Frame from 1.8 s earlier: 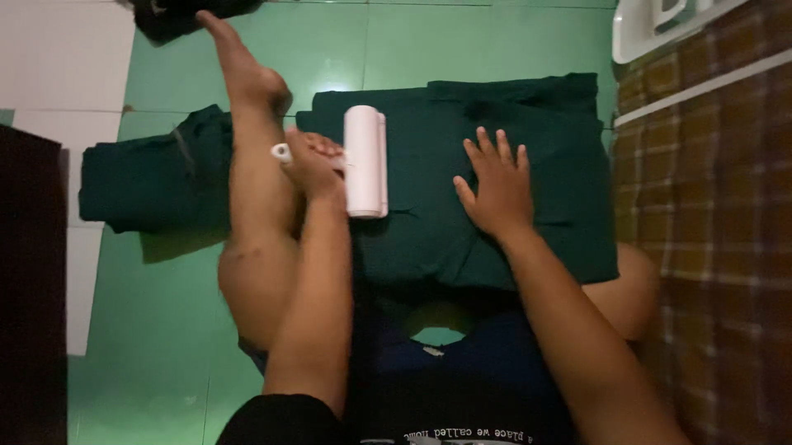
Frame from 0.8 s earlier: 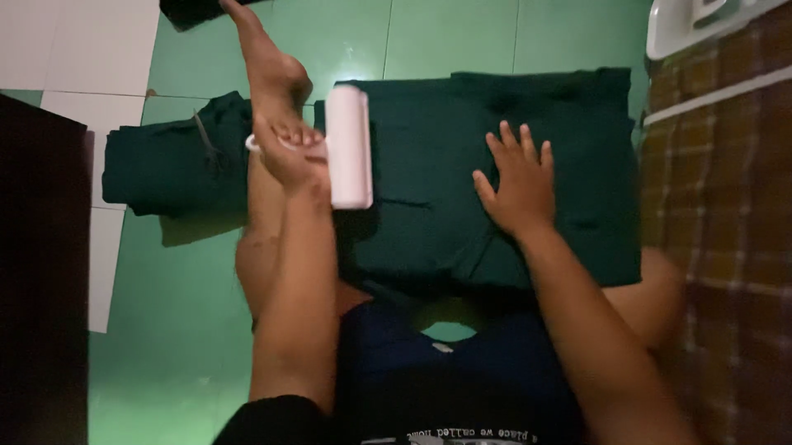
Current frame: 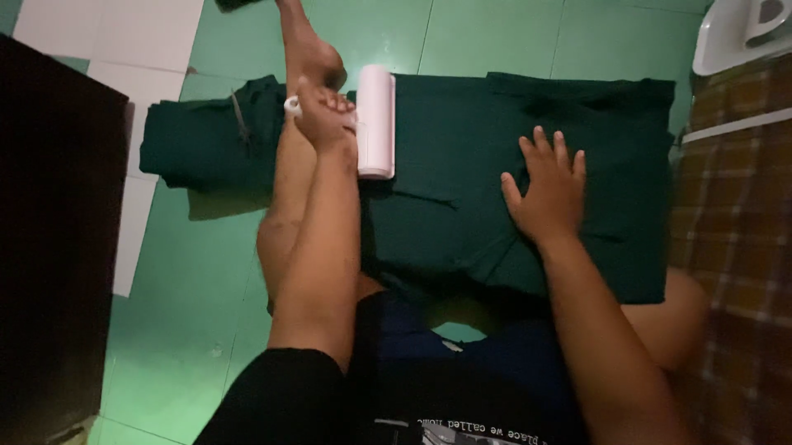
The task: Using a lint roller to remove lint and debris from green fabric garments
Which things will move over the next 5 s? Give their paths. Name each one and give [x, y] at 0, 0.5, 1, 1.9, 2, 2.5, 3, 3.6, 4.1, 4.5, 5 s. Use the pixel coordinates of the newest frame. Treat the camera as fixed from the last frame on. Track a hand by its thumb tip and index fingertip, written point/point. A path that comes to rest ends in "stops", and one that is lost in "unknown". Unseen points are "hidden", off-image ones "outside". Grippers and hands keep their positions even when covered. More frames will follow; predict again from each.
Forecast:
white lint roller: [369, 122] [430, 156] [430, 154] [449, 121] [462, 123] [376, 122] [441, 151] [421, 147] [394, 155] [411, 120] [384, 115]
left hand: [310, 79]/[326, 103] [368, 105]/[387, 135] [362, 115]/[380, 143] [368, 78]/[398, 104] [391, 74]/[418, 105] [304, 78]/[332, 104] [375, 99]/[397, 133] [347, 99]/[373, 124] [329, 108]/[348, 132] [345, 86]/[364, 102] [319, 67]/[345, 93]

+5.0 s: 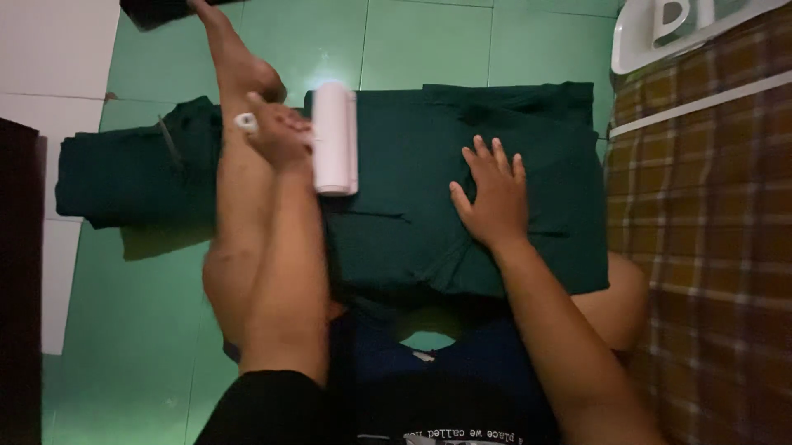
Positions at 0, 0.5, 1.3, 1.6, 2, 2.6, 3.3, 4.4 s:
white lint roller: [328, 138] [406, 169] [368, 177] [388, 177] [295, 180] [367, 140] [392, 166] [385, 177]
left hand: [252, 95]/[283, 120] [332, 121]/[363, 150] [286, 155]/[316, 165] [315, 134]/[343, 162] [211, 166]/[242, 165] [298, 94]/[323, 122] [330, 122]/[351, 150] [326, 132]/[347, 162]

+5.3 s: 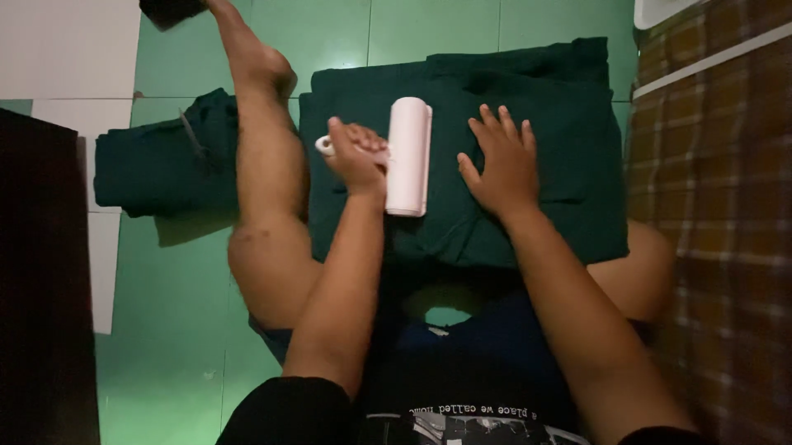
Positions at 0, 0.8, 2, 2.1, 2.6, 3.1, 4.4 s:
white lint roller: [402, 156] [398, 121] [234, 164] [237, 171] [250, 200] [404, 217] [222, 183]
left hand: [332, 118]/[356, 146] [322, 82]/[352, 106] [118, 182]/[163, 182] [123, 187]/[167, 188] [181, 207]/[215, 208] [462, 272]/[441, 264] [296, 172]/[291, 159]
right hand: [460, 153]/[471, 122] [460, 154]/[469, 119] [359, 190]/[350, 172] [335, 200]/[327, 174] [347, 132]/[343, 135] [475, 21]/[472, 26] [429, 163]/[430, 128]

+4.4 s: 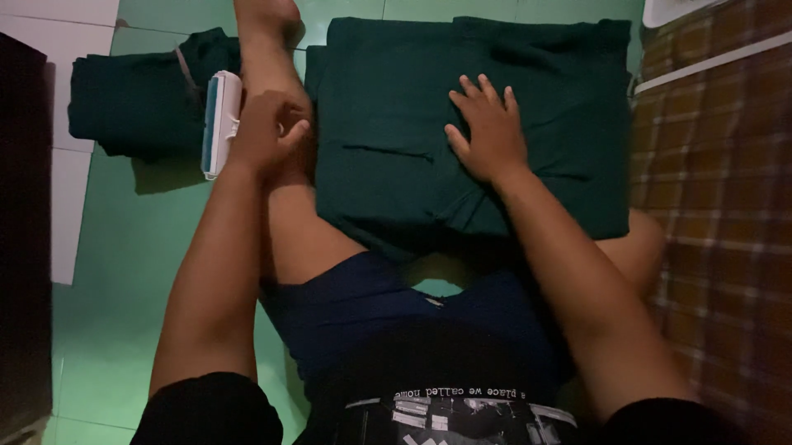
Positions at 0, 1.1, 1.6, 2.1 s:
left hand: [307, 123]/[302, 109] [402, 18]/[401, 23] [361, 37]/[328, 2] [347, 57]/[339, 49]

